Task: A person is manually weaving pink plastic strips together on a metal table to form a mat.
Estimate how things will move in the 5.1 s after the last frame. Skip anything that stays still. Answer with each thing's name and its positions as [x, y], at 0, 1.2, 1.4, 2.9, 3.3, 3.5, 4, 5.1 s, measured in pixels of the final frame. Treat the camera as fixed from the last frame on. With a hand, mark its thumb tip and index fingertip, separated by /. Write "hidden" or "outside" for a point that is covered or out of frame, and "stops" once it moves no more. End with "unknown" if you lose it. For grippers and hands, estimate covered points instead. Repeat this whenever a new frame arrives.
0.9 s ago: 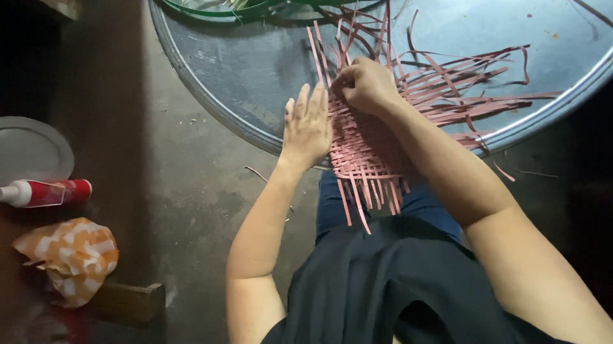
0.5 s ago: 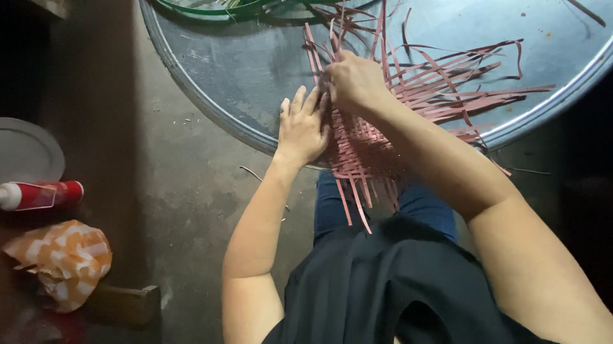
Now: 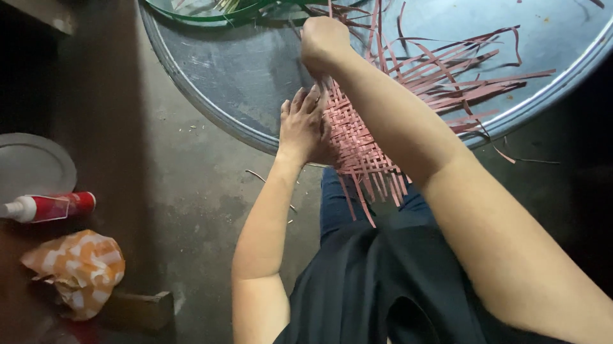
left hand: [326, 120]/[326, 89] [329, 122]/[325, 96] [329, 123]/[325, 96] [332, 124]/[320, 93] [330, 123]/[307, 88] [329, 126]/[306, 125] [341, 130]/[322, 118] [319, 102]/[315, 90]
right hand: [323, 61]/[316, 58] [338, 106]/[332, 75] [332, 104]/[335, 98] [339, 95]/[331, 98] [339, 98]/[333, 101] [338, 102]/[335, 98] [336, 103]/[346, 95] [315, 86]/[321, 85]

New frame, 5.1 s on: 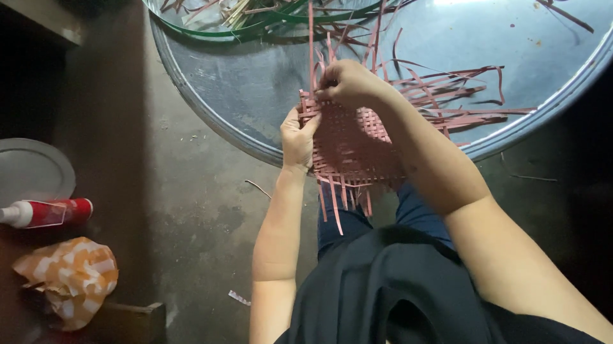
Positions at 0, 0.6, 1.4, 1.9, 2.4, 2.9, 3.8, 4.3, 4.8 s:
left hand: [319, 113]/[316, 101] [324, 116]/[322, 105] [327, 117]/[323, 106] [325, 121]/[321, 110] [322, 117]/[318, 105] [320, 120]/[314, 113] [322, 116]/[309, 97] [316, 122]/[316, 122] [316, 121]/[314, 121]
right hand: [316, 97]/[322, 97] [321, 102]/[326, 102] [323, 102]/[326, 103] [320, 108]/[324, 107] [320, 103]/[326, 108] [322, 102]/[325, 104] [326, 105]/[330, 105] [322, 110]/[326, 108] [329, 105]/[322, 105]

